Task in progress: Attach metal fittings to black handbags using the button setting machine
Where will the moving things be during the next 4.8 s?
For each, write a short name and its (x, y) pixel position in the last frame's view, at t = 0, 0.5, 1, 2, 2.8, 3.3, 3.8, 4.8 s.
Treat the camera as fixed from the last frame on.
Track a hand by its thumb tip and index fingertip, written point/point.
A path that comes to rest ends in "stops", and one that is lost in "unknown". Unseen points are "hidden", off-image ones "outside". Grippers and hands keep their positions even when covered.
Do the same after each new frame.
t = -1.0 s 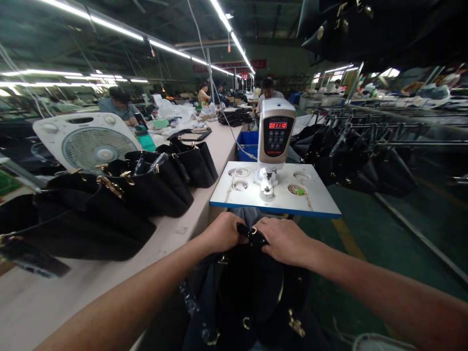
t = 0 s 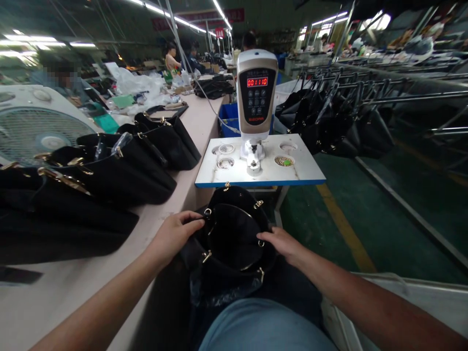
black handbag with gold fittings: (231, 241) (239, 232) (245, 238) (237, 235) (246, 273) (248, 271) (252, 269) (260, 240)
left hand: (207, 221)/(205, 222) (208, 224)/(192, 195) (227, 222)/(231, 192) (225, 212)/(224, 190) (241, 251)/(233, 245) (242, 250)/(245, 240) (241, 248)/(245, 237) (263, 191)/(262, 181)
right hand: (259, 234)/(256, 237) (275, 207)/(259, 192) (248, 216)/(233, 198) (242, 199)/(224, 195) (262, 237)/(255, 233) (251, 235)/(240, 212) (259, 240)/(253, 235) (266, 212)/(266, 206)

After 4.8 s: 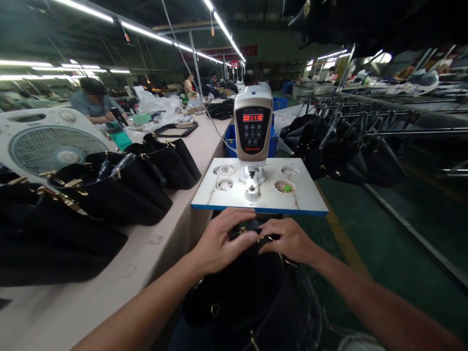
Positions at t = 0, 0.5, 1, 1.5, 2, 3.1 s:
black handbag with gold fittings: (245, 292) (273, 293) (259, 288) (259, 274) (252, 232) (247, 218)
left hand: (253, 231)/(255, 217) (271, 266)/(264, 236) (262, 247)/(263, 238) (258, 231)/(263, 233) (248, 193)/(251, 202) (245, 186)/(245, 193)
right hand: (257, 254)/(258, 245) (257, 243)/(260, 239) (258, 236)/(265, 238) (258, 221)/(265, 233) (251, 186)/(258, 196) (249, 181)/(258, 190)

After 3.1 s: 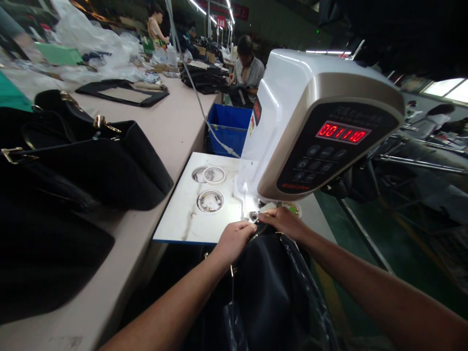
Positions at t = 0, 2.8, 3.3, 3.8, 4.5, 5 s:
black handbag with gold fittings: (262, 292) (260, 260) (260, 260) (265, 265) (257, 262) (260, 266)
left hand: (257, 229)/(254, 239) (249, 216)/(245, 225) (250, 215)/(246, 225) (251, 220)/(250, 230) (247, 219)/(247, 228) (246, 219)/(246, 228)

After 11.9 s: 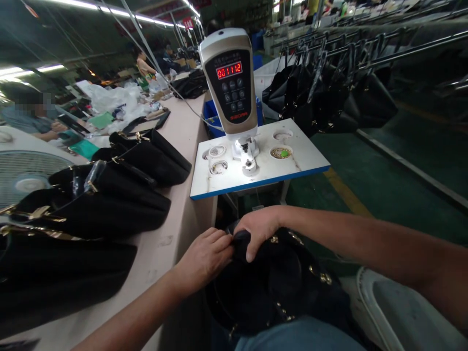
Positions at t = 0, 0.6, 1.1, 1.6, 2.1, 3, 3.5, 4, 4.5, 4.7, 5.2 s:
black handbag with gold fittings: (267, 283) (270, 278) (255, 273) (264, 287) (264, 288) (265, 262) (261, 253) (272, 215) (264, 192) stops
left hand: (234, 257)/(232, 256) (239, 268)/(240, 272) (228, 235)/(219, 233) (240, 245)/(234, 234) (247, 239)/(236, 240) (249, 214)/(248, 224) (248, 209)/(247, 219) (247, 171)/(245, 182) (240, 163)/(243, 172) (239, 166)/(241, 175) (240, 164)/(240, 170)
right hand: (250, 269)/(241, 251) (241, 239)/(245, 243) (234, 231)/(222, 222) (236, 257)/(238, 250) (242, 250)/(241, 239) (253, 221)/(252, 224) (253, 221)/(260, 229) (254, 182)/(261, 189) (251, 166)/(258, 175) stops

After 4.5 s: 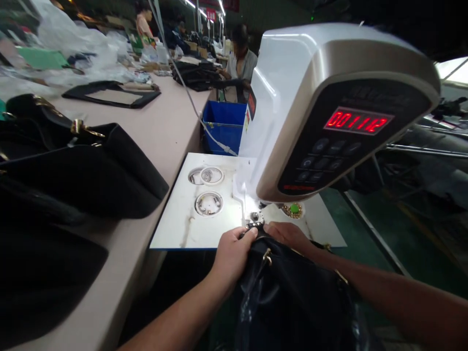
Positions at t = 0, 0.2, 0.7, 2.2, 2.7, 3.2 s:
black handbag with gold fittings: (289, 297) (289, 295) (290, 291) (286, 266) (287, 264) (288, 270)
left hand: (259, 229)/(258, 241) (254, 230)/(252, 243) (255, 225)/(251, 232) (250, 216)/(249, 222) (252, 215)/(251, 223) (252, 219)/(249, 227)

